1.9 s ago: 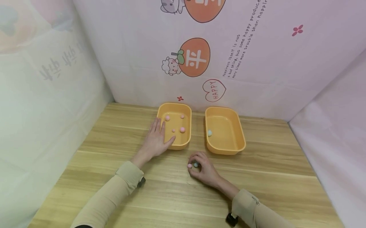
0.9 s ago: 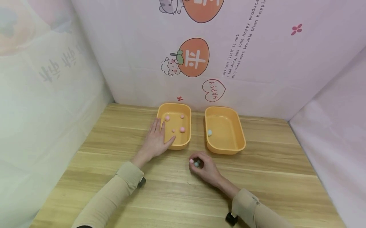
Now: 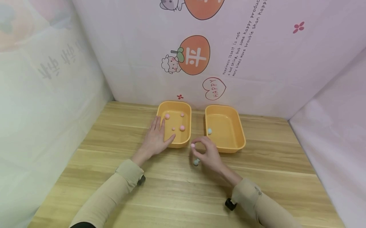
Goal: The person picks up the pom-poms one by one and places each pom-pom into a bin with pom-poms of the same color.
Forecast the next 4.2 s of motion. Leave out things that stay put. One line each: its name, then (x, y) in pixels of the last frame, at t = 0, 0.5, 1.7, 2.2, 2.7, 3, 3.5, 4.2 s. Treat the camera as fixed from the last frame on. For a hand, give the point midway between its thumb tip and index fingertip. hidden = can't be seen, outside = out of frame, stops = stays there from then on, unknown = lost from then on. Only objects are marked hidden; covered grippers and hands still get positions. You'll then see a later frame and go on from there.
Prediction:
small pink pom-pom: (193, 146) (191, 133) (185, 122) (180, 140) stops
right hand: (195, 146) (194, 133) (187, 123) (196, 123) (214, 129) (224, 129) (237, 130) (235, 131)

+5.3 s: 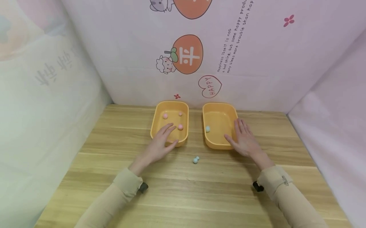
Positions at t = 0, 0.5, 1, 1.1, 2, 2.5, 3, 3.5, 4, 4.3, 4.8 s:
left hand: (181, 133) (191, 147) (195, 156) (196, 156) (200, 158) (200, 161) (200, 160) (200, 160) (198, 161) (198, 162) (202, 161)

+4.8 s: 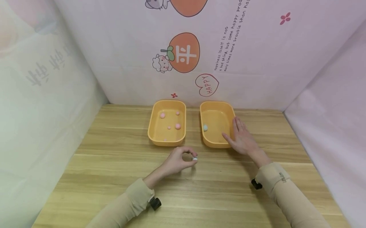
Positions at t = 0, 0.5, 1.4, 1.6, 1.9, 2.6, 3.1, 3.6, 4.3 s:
medium light blue pom-pom: (195, 159) (202, 149) (212, 132) (212, 130) (213, 129) (217, 123) (210, 132) stops
left hand: (200, 160) (207, 150) (217, 132) (217, 131) (218, 129) (222, 124) (219, 121) (216, 127) (208, 142)

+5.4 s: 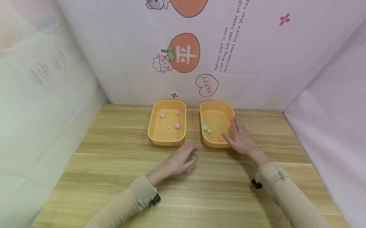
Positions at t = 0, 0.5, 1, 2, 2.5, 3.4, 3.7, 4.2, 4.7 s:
small light blue pom-pom: (193, 158) (193, 158) (193, 158) (194, 155) (201, 147) (208, 129) (210, 128) (213, 125) hidden
left hand: (201, 154) (200, 157) (201, 158) (199, 156) (206, 147) (213, 130) (214, 128) stops

